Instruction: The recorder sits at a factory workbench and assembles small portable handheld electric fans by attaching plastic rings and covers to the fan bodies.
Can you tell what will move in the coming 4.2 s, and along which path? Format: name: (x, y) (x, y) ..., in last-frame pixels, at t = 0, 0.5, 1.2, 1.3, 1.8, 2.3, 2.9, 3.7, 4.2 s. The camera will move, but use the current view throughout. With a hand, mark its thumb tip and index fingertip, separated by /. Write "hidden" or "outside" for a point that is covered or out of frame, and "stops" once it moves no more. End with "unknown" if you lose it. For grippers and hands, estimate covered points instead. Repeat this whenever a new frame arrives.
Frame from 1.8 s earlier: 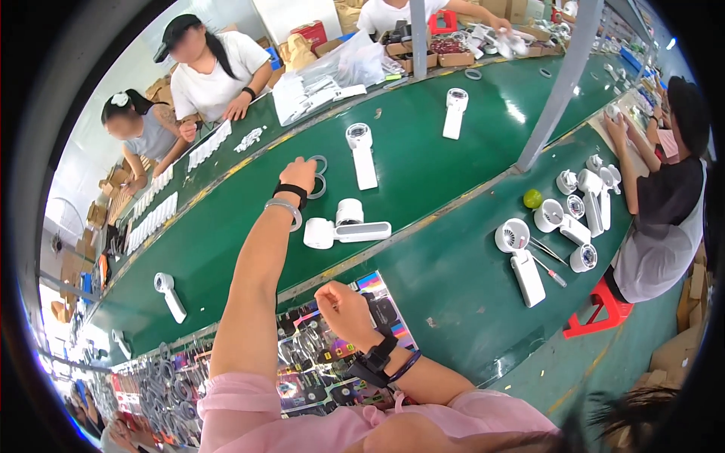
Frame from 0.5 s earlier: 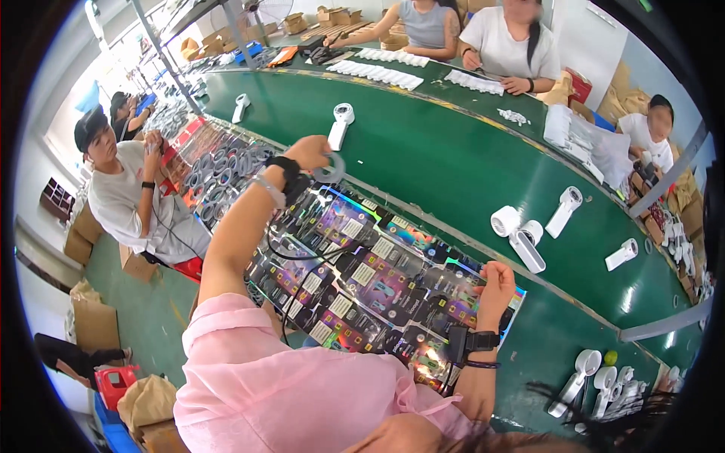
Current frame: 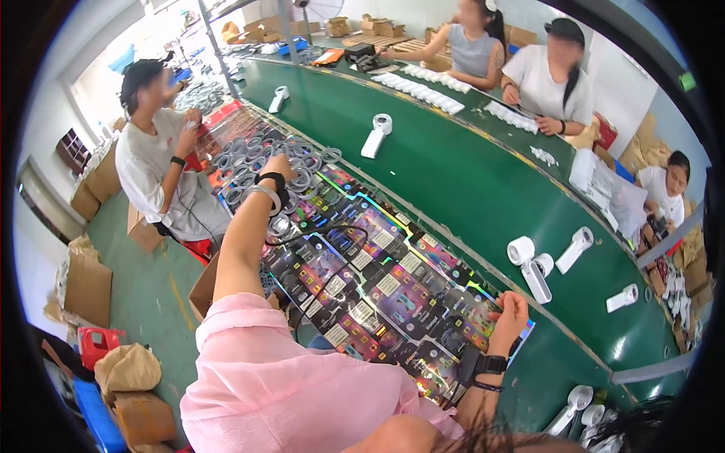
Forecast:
white handheld fan: (530, 268) (530, 268) (513, 259) (515, 259) (502, 248) (471, 283) (463, 316) (459, 328) (453, 335)
left hand: (293, 176)/(284, 163) (324, 170)/(319, 147) (523, 245)/(497, 234) (526, 247)/(503, 233) (507, 230)/(498, 217) (478, 245)/(489, 249) (487, 283)/(493, 291) (487, 302)/(491, 301) (489, 298)/(491, 312)
right hand: (510, 295)/(507, 294) (505, 294)/(502, 292) (503, 293)/(500, 290) (503, 293)/(500, 290) (510, 297)/(507, 295) (484, 294)/(510, 277) (520, 302)/(505, 285) (516, 309)/(499, 288) (511, 303)/(491, 295)

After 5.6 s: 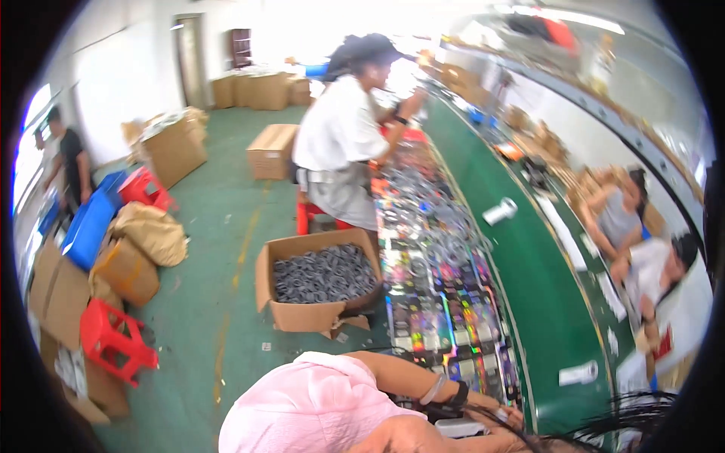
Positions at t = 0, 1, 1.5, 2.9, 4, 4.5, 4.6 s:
white handheld fan: (462, 427) (395, 330) (396, 333) (410, 356) (397, 354) stops
grey plastic ring: hidden (427, 266) (434, 286) hidden (474, 343) (462, 349) (461, 349)
left hand: (504, 429)/(515, 429) (408, 327)/(414, 319) (406, 329)/(413, 326) (417, 352)/(440, 340) (406, 323)/(418, 331) stops
right hand: (512, 413)/(514, 405) (424, 291)/(431, 268) (432, 300)/(436, 287) (447, 340)/(446, 332) (499, 338)/(472, 321) (485, 348)/(464, 326) (482, 349)/(464, 327)

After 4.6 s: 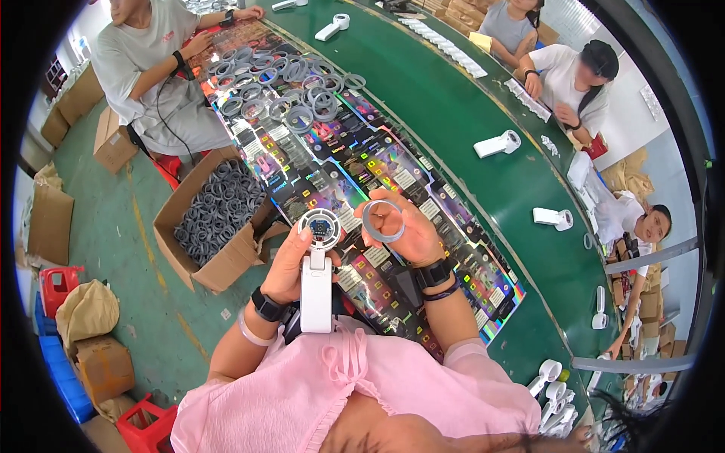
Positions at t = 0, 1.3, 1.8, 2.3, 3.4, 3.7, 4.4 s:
grey plastic ring: (383, 221) (392, 233) (375, 216) (382, 225) (334, 237) (322, 261) (319, 269)
left hand: (305, 228)/(325, 222) (312, 229)/(327, 223) (310, 226)/(325, 224) (330, 244)/(325, 222) (288, 226)/(317, 213) (278, 234)/(311, 212) unknown
right hand: (409, 208)/(370, 190) (424, 227)/(384, 210) (401, 215)/(364, 185) (409, 227)/(366, 193) (340, 263)/(337, 212) (333, 275)/(325, 242) (329, 280)/(321, 258)

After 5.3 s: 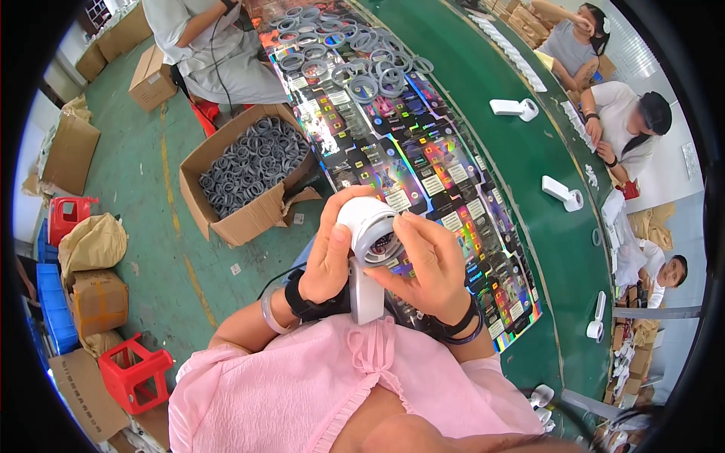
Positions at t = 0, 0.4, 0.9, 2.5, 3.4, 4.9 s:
white handheld fan: (366, 258) (363, 260) (360, 255) (494, 122) (473, 81) (473, 81)
grey plastic ring: (379, 239) (381, 239) (372, 219) (501, 103) (487, 76) (487, 76)
left hand: (339, 223)/(366, 188) (346, 228)/(367, 196) (384, 237)/(366, 187) (506, 107)/(484, 110) (484, 209)/(480, 219) (403, 169)/(381, 189)
right hand: (374, 262)/(397, 220) (374, 268)/(399, 213) (373, 249)/(393, 188) (430, 206)/(415, 207) (427, 206)/(413, 216) (460, 212)/(456, 228)

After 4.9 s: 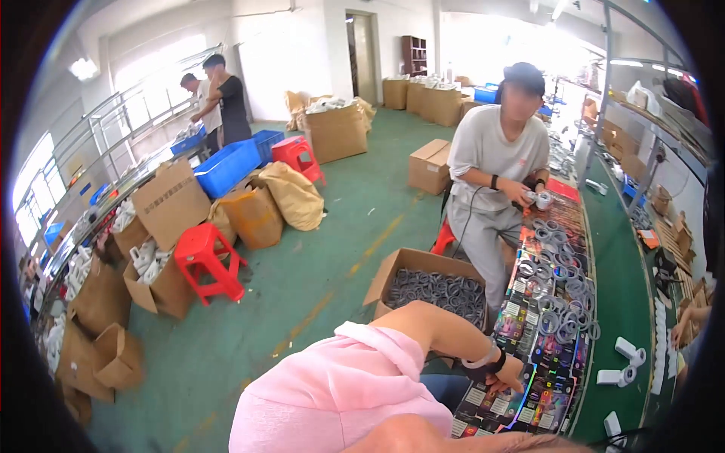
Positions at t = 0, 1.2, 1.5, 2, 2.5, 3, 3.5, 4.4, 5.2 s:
right hand: (521, 440)/(508, 448) (520, 443)/(506, 450) (518, 442)/(504, 450) (519, 441)/(505, 449) (511, 442)/(499, 450) (519, 442)/(504, 448) (521, 438)/(502, 447) (501, 450)/outside (519, 443)/(505, 445)

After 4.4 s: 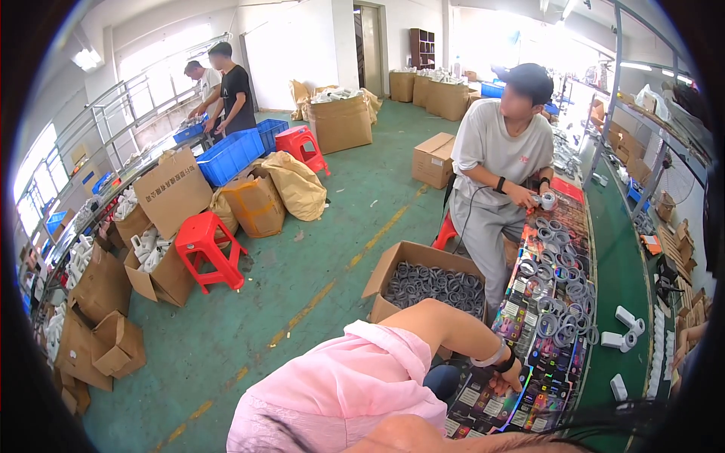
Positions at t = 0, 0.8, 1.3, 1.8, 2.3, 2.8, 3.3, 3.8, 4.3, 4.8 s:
right hand: (494, 452)/outside (512, 448)/(499, 449) (499, 449)/(487, 452) (498, 448)/(484, 450) (516, 447)/(500, 448) stops

